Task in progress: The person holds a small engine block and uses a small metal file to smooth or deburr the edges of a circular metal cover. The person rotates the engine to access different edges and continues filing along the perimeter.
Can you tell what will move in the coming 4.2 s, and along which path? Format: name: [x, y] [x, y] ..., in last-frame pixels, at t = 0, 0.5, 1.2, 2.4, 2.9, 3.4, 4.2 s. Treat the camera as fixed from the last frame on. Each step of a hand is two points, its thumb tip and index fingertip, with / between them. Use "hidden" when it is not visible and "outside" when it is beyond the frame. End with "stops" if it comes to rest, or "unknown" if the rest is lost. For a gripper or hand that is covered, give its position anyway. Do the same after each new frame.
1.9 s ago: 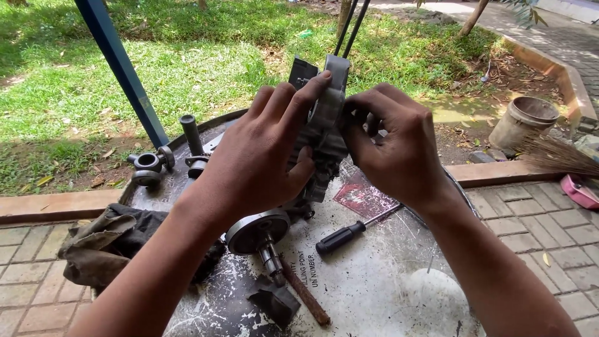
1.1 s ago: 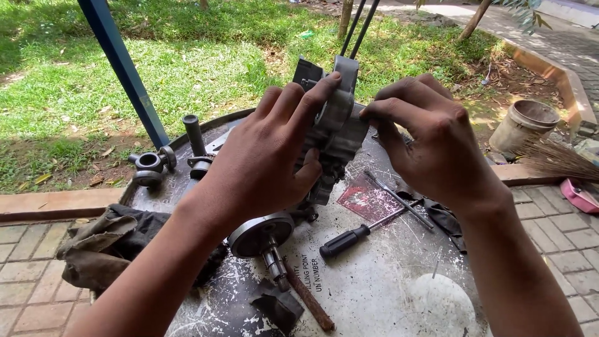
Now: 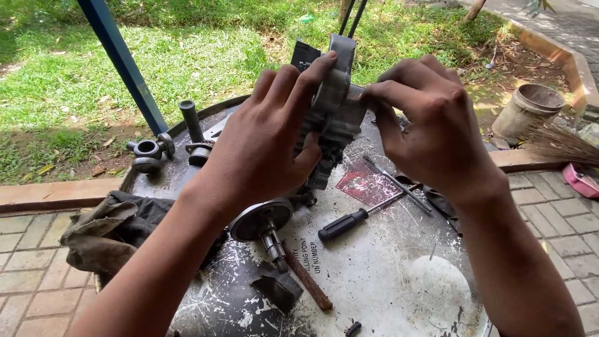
folded dark sandpaper piece: [369, 105] [358, 102] [360, 100] [385, 100] [376, 111] [370, 111] [371, 95]
right hand: [373, 101]/[364, 93] [355, 103]/[356, 89] [357, 105]/[359, 90] [363, 99]/[369, 80] [355, 107]/[358, 100] [356, 101]/[357, 99] [351, 102]/[366, 82]

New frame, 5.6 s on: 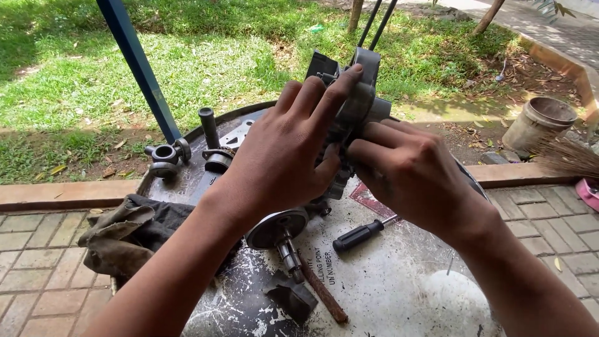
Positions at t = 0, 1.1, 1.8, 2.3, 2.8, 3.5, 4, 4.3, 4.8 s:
folded dark sandpaper piece: [348, 154] [370, 154] [365, 156] [367, 172] [367, 173] [417, 141] [347, 147] [342, 150] [351, 148]
right hand: [345, 155]/[354, 161] [375, 156]/[370, 154] [374, 160]/[370, 160] [360, 148]/[369, 149] [357, 142]/[367, 145] [380, 125]/[397, 128] [353, 143]/[355, 143] [344, 148]/[347, 148] [351, 140]/[363, 147]

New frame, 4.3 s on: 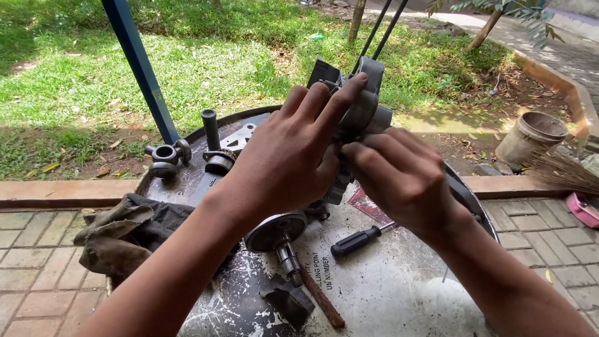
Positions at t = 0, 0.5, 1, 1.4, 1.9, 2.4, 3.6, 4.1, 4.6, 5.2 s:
folded dark sandpaper piece: [343, 154] [353, 153] [340, 160] [346, 133] [323, 127] [292, 141] [290, 132] [303, 135] [292, 133] [302, 138]
left hand: [329, 155]/[361, 76] [332, 155]/[360, 78] [359, 180]/[362, 74] [343, 155]/[331, 117] [333, 153]/[337, 121] [301, 154]/[303, 153] [315, 137]/[309, 129] [332, 145]/[310, 129] [317, 145]/[307, 135] [335, 146]/[310, 129]
right hand: [346, 152]/[348, 153] [353, 145]/[365, 152] [352, 157]/[356, 150] [378, 137]/[389, 125] [384, 115]/[354, 99] [377, 120]/[352, 116] [367, 116]/[350, 108] [363, 116]/[349, 110] [356, 120]/[344, 108] [356, 123]/[344, 110]

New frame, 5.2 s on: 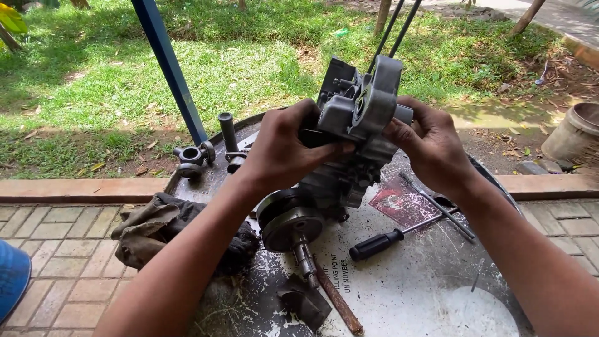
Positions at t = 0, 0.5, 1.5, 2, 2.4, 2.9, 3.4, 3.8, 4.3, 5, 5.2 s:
folded dark sandpaper piece: [319, 139] [303, 131] [313, 136] [300, 132] [302, 133] [316, 140] [305, 142] [314, 148] [303, 149] [325, 129] [322, 126]
left hand: [353, 147]/[328, 129] [327, 144]/[328, 138] [343, 150]/[326, 135] [323, 144]/[326, 143] [327, 147]/[324, 139] [340, 152]/[323, 134] [333, 161]/[324, 139] [356, 162]/[339, 137] [333, 166]/[313, 157] [350, 124]/[341, 107] [349, 120]/[346, 105]
right hand: [374, 122]/[363, 109] [376, 123]/[366, 110] [375, 125]/[366, 110] [376, 126]/[367, 109] [378, 127]/[367, 110] [380, 126]/[371, 111] [380, 127]/[369, 110] [379, 126]/[368, 110] [378, 128]/[368, 110] [386, 132]/[375, 112] [383, 135]/[371, 114]

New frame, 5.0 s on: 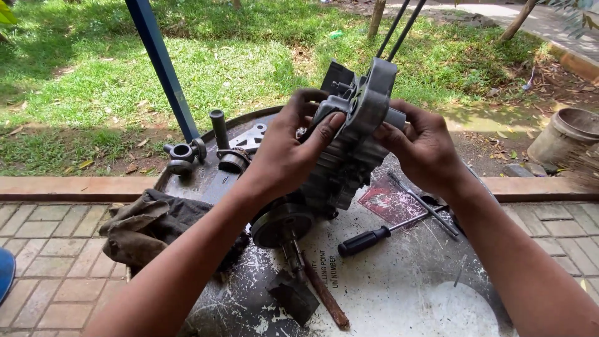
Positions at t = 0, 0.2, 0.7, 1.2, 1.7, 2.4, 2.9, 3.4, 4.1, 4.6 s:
folded dark sandpaper piece: [316, 126] [313, 123] [311, 119] [322, 124] [316, 126] [299, 109] [307, 112] [307, 115] [318, 117] [315, 109]
left hand: [340, 122]/[332, 105] [339, 118]/[337, 103] [337, 107]/[334, 105] [320, 96]/[336, 98] [337, 114]/[330, 116] [311, 103]/[300, 115] [327, 119]/[321, 109] [327, 113]/[315, 113] [336, 116]/[351, 97] [326, 103]/[338, 88]

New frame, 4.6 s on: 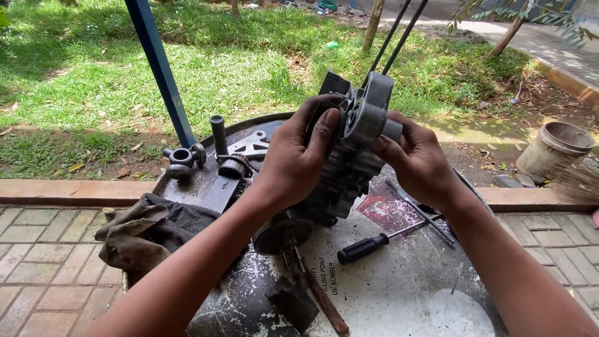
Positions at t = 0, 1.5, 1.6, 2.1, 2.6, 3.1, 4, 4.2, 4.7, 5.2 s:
folded dark sandpaper piece: [320, 118] [320, 121] [325, 131] [319, 114] [321, 115] [317, 120] [301, 162] [301, 165] [291, 160] [287, 160]
left hand: [332, 112]/[343, 98] [331, 116]/[344, 111] [327, 110]/[341, 111] [339, 108]/[348, 114] [334, 111]/[337, 129] [335, 116]/[344, 112] [320, 175]/[326, 155] [325, 183]/[325, 166] [302, 165]/[323, 166] [302, 171]/[325, 157]

